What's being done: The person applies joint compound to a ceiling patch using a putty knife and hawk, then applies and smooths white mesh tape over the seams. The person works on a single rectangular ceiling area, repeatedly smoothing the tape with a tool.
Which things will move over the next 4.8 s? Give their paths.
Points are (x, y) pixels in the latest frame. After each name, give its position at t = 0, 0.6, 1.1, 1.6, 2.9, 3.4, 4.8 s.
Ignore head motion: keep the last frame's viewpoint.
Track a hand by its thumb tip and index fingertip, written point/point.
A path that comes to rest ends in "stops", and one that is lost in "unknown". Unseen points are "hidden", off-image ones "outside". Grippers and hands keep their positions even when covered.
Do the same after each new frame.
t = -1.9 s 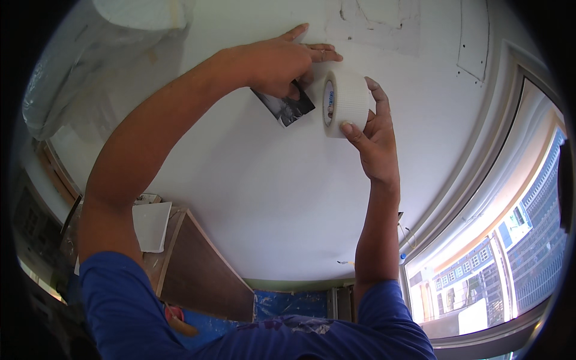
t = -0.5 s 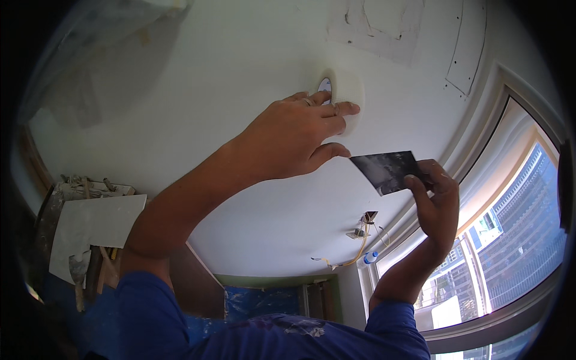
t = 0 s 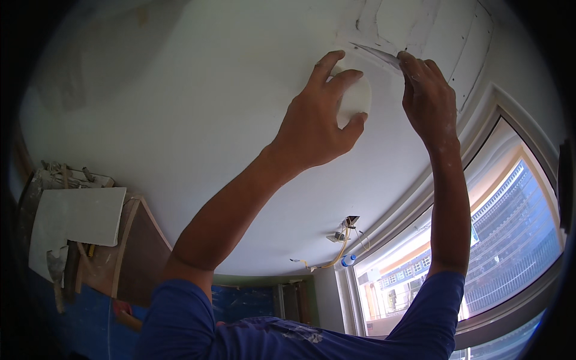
roll of white mesh tape: (352, 97) (353, 91) (357, 89) (358, 89) (149, 276) (128, 241) (431, 84)
flat metal scraper blade: (380, 57) (361, 50) (352, 46) (357, 52) (140, 203) (93, 225) hidden
left hand: (358, 120)/(356, 81) (361, 114)/(347, 62) (364, 112)/(348, 63) (361, 111)/(345, 67) (188, 288)/(168, 275) (154, 264)/(124, 251) outside
right hand: (408, 71)/(399, 54) (393, 69)/(381, 51) (383, 68)/(372, 50) (390, 76)/(380, 62) (172, 165)/(176, 159) (138, 188)/(137, 212) (435, 86)/(439, 76)

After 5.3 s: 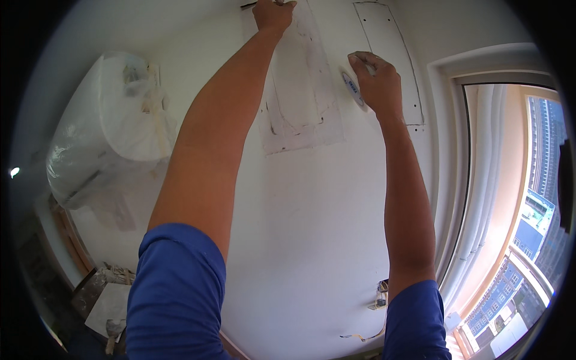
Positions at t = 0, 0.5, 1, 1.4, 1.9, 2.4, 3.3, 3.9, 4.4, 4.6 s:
roll of white mesh tape: (357, 88) (351, 64) (346, 66) (347, 68) (345, 70) (343, 72) (337, 72) (340, 68) (346, 89) (342, 142)
left hand: (290, 3)/(282, 6) outside (283, 1)/outside (289, 2)/outside (286, 3)/outside (283, 4)/outside (280, 11)/outside (297, 12)/(295, 5) stops
right hand: (353, 57)/(354, 57) (334, 32)/(341, 34) (329, 37)/(335, 37) (331, 38)/(335, 38) (330, 40)/(333, 40) (326, 40)/(330, 42) (320, 40)/(326, 41) (322, 42)/(323, 37) (333, 61)/(333, 55) (331, 120)/(332, 107)

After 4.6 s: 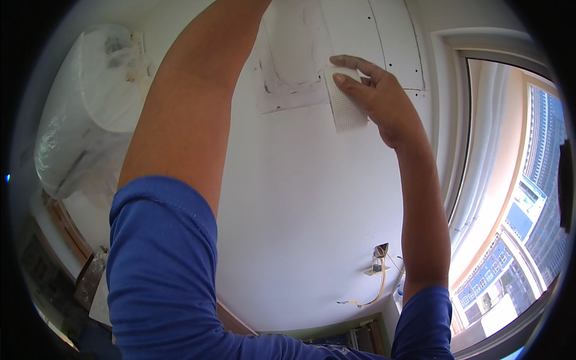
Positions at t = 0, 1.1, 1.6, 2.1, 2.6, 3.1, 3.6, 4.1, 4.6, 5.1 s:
roll of white mesh tape: (347, 99) (352, 132) (353, 132) (351, 131) stops
right hand: (336, 76)/(336, 64) (342, 98)/(335, 97) (342, 97)/(335, 97) (338, 97)/(333, 98) (336, 96)/(331, 97) (339, 98)/(333, 96) (338, 97)/(331, 95) (334, 96)/(331, 99) (336, 95)/(334, 100) (333, 93)/(335, 106)

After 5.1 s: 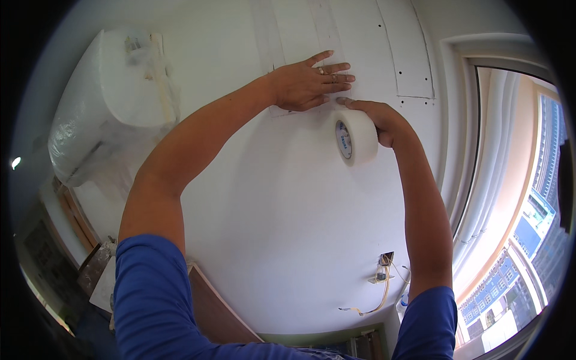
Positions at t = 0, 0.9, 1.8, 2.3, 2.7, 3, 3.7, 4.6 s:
roll of white mesh tape: (356, 138) (354, 139) (364, 153) (356, 151) (371, 146) (370, 149) (362, 155) (357, 155)
flat metal scraper blade: hidden hidden hidden hidden (154, 276) (162, 274) (155, 263) (332, 96)
left hand: (327, 97)/(348, 85) (327, 111)/(340, 91) (333, 128)/(347, 98) (334, 123)/(344, 100) (235, 249)/(231, 233) (160, 278)/(170, 264) (153, 268)/(152, 256) (335, 87)/(328, 82)
right hand: (342, 99)/(344, 112) (350, 102)/(346, 101) (353, 118)/(351, 118) (347, 118)/(341, 122) (358, 115)/(359, 124) (354, 112)/(360, 123) (352, 120)/(348, 119) (345, 121)/(347, 125)

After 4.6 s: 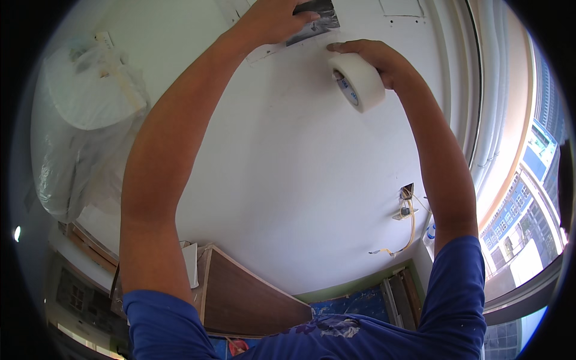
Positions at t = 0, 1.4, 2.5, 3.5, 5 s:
roll of white mesh tape: (356, 83) (316, 74) (292, 201) (172, 268) (172, 268)
flat metal scraper blade: (312, 21) (321, 22) (227, 279) (260, 186) (324, 42)
left hand: (312, 16)/(303, 14) (312, 22)/(304, 22) (240, 271)/(244, 262) (281, 191)/(290, 182) (324, 47)/(320, 49)
right hand: (332, 50)/(335, 55) (306, 105)/(285, 95) (298, 213)/(280, 195) (291, 195)/(288, 185) (353, 33)/(341, 31)

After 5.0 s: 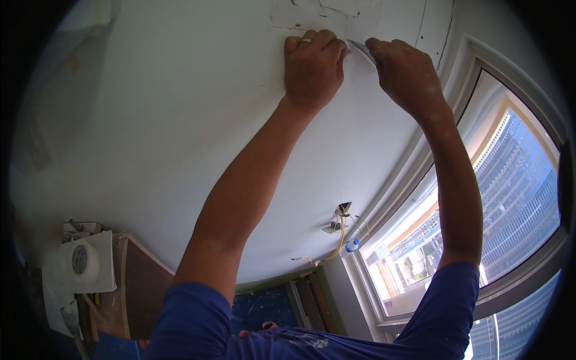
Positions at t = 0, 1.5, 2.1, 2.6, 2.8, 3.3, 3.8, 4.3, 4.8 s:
flat metal scraper blade: (364, 51) (298, 225) (232, 257) (101, 222) (80, 209) (89, 245) (96, 257) (94, 239) (104, 258)
left hand: (345, 52)/(341, 51) (238, 310)/(229, 297) (203, 325)/(193, 318) (101, 279)/(84, 269) (100, 276)/(87, 268) (99, 284)/(91, 284) (94, 293)/(86, 294) (90, 283)/(78, 279) (78, 268)/(75, 259)
right hand: (386, 57)/(373, 48) (303, 229)/(298, 223) (240, 254)/(235, 253) (104, 223)/(105, 220) (82, 207)/(84, 203) (92, 242)/(90, 236) (94, 252)/(98, 251) (85, 231)/(88, 228) (96, 254)/(89, 250)

